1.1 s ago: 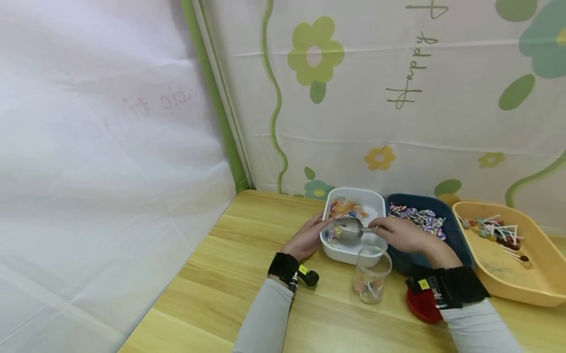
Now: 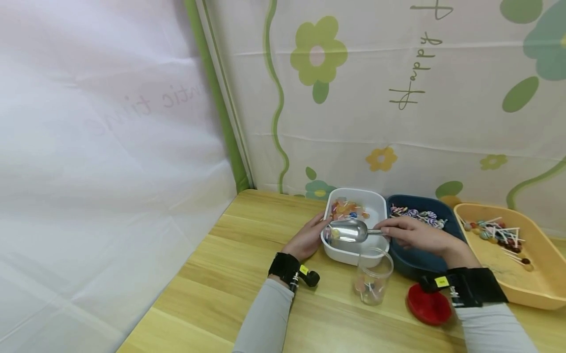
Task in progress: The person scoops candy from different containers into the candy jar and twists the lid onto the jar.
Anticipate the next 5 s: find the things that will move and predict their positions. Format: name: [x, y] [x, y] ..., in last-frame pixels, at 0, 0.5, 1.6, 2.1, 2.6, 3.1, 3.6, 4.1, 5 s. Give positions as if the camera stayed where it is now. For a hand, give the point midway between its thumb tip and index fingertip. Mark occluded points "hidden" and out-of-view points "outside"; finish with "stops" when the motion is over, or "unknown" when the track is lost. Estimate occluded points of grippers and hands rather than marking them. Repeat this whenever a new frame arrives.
metal scoop: [352, 231] [366, 206] [422, 234] [427, 254] [410, 236] [384, 224] [372, 233] [352, 230] [349, 232]
right hand: [381, 234] [397, 215] [473, 231] [474, 247] [458, 233] [418, 222] [393, 231] [374, 233] [374, 234]

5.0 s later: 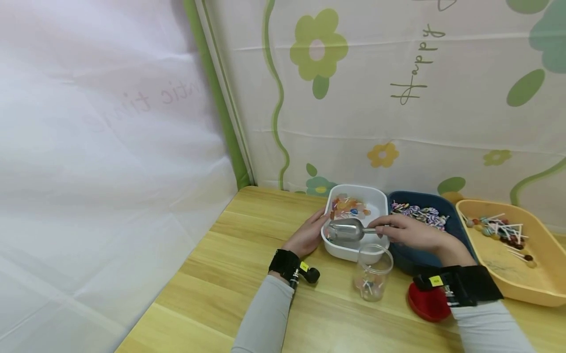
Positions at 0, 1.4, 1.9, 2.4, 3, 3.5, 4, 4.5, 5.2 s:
metal scoop: [349, 229] [381, 203] [410, 226] [421, 247] [408, 224] [384, 220] [372, 227] [364, 217] [352, 219]
right hand: [375, 232] [416, 211] [458, 224] [468, 239] [454, 222] [411, 220] [387, 226] [379, 223] [370, 223]

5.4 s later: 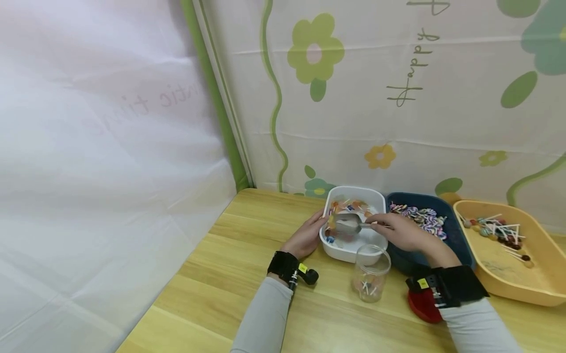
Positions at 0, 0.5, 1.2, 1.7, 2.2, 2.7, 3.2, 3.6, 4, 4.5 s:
metal scoop: [349, 224] [350, 227] [352, 221] [362, 207] [388, 198] [417, 227] [426, 251] [420, 233] [401, 219] [380, 226]
right hand: [371, 227] [375, 229] [380, 224] [392, 214] [430, 207] [468, 224] [471, 240] [467, 228] [438, 217] [401, 224]

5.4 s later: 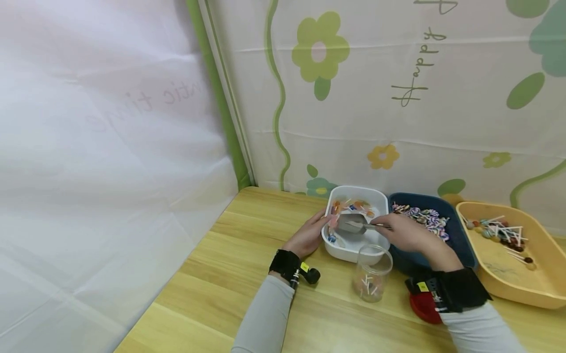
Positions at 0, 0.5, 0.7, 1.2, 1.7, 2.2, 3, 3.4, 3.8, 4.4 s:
metal scoop: [355, 224] [354, 222] [353, 221] [350, 226] [351, 228] [354, 220] [366, 208] [392, 188] [424, 191] [434, 242]
right hand: [375, 229] [373, 226] [372, 223] [372, 229] [382, 231] [385, 225] [398, 215] [433, 203] [475, 201] [489, 235]

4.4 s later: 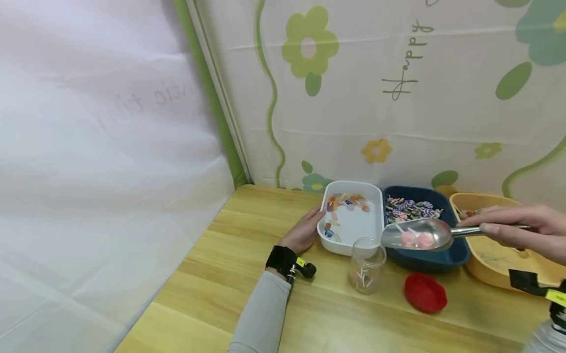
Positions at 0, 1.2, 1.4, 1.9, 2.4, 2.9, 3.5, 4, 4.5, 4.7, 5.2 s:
metal scoop: [425, 234] [386, 211] [379, 208] [364, 210] [352, 208] [346, 223] [348, 218] [349, 213] [359, 194] [366, 181] [388, 191]
right hand: [479, 225] [417, 211] [400, 209] [378, 214] [369, 213] [372, 224] [378, 220] [377, 216] [391, 200] [403, 192] [441, 197]

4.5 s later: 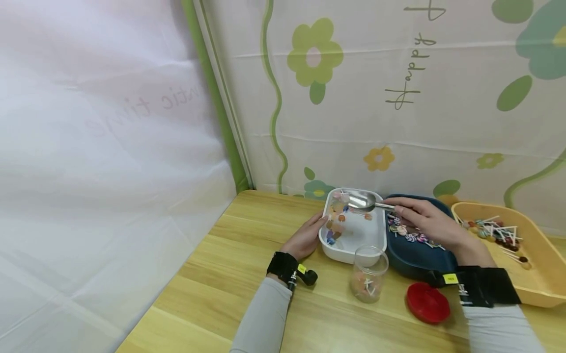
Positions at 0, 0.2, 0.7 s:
metal scoop: [362, 201] [369, 187] [391, 198]
right hand: [393, 207] [405, 199] [444, 205]

